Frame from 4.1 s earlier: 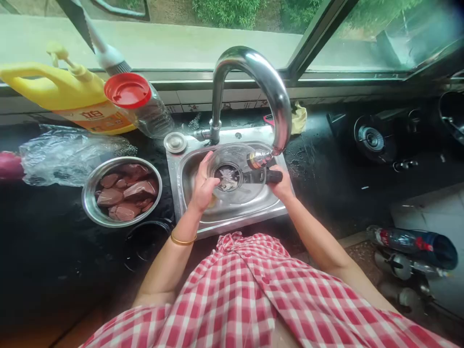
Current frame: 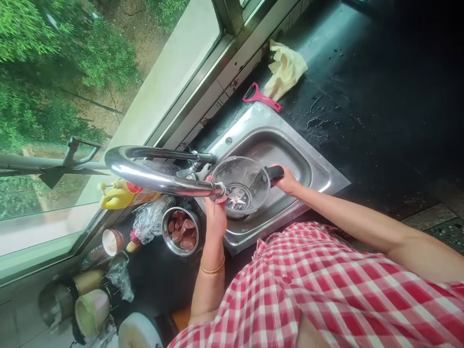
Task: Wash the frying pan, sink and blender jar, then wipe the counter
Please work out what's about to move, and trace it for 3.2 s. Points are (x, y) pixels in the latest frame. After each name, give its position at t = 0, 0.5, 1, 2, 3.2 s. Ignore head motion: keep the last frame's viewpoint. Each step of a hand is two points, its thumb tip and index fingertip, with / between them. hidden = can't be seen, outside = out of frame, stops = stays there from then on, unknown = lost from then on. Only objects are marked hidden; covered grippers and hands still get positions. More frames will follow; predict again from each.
clear blender jar with black handle: (241, 188) (227, 225) (235, 235) (245, 200) (251, 201)
right hand: (263, 184)/(270, 178) (257, 221)/(263, 220) (263, 222)/(268, 222) (284, 213)/(292, 211) (280, 217)/(290, 213)

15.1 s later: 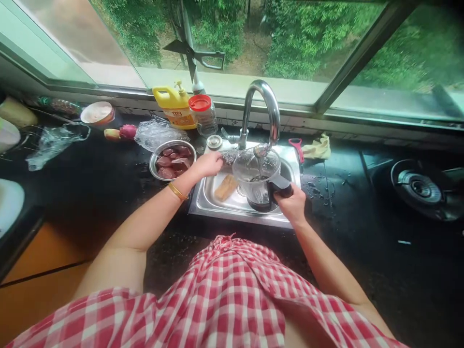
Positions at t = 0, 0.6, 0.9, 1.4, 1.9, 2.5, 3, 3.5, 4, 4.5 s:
clear blender jar with black handle: (258, 178) (244, 167) (240, 172) (252, 178) (298, 195) (299, 201) (262, 173) (255, 177) (256, 182) (250, 188)
steel wool scrubber: (228, 158) (229, 144) (225, 141) (233, 149) (246, 183) (252, 183) (238, 168) (239, 154) (267, 192) (264, 192)
left hand: (223, 160)/(222, 162) (232, 146)/(234, 146) (228, 148)/(230, 149) (234, 148)/(237, 152) (245, 182)/(244, 187) (253, 180)/(248, 183) (234, 155)/(244, 165) (237, 158)/(241, 152) (258, 193)/(257, 198) (257, 196)/(255, 201)
right hand: (277, 193)/(282, 195) (265, 184)/(269, 187) (268, 186)/(270, 189) (275, 183)/(280, 182) (296, 180)/(297, 179) (301, 189)/(299, 188) (292, 184)/(299, 183) (277, 194)/(283, 195) (276, 206)/(276, 205) (273, 207)/(273, 204)

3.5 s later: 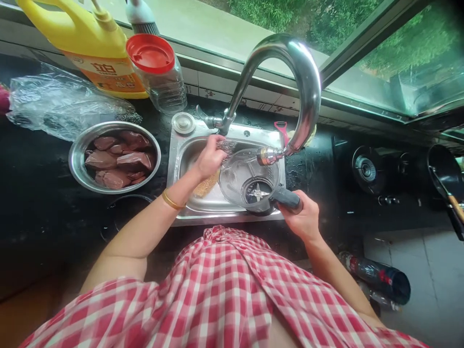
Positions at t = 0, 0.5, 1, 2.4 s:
clear blender jar with black handle: (250, 181) (250, 187) (243, 194) (252, 197)
steel wool scrubber: (225, 149) (256, 189) (253, 190) hidden
left hand: (225, 155)/(228, 146) (246, 190)/(245, 196) (246, 195)/(244, 201) (249, 200)/(254, 203)
right hand: (280, 205)/(285, 204) (277, 217)/(277, 215) (274, 217)/(272, 213) (288, 227)/(292, 226)

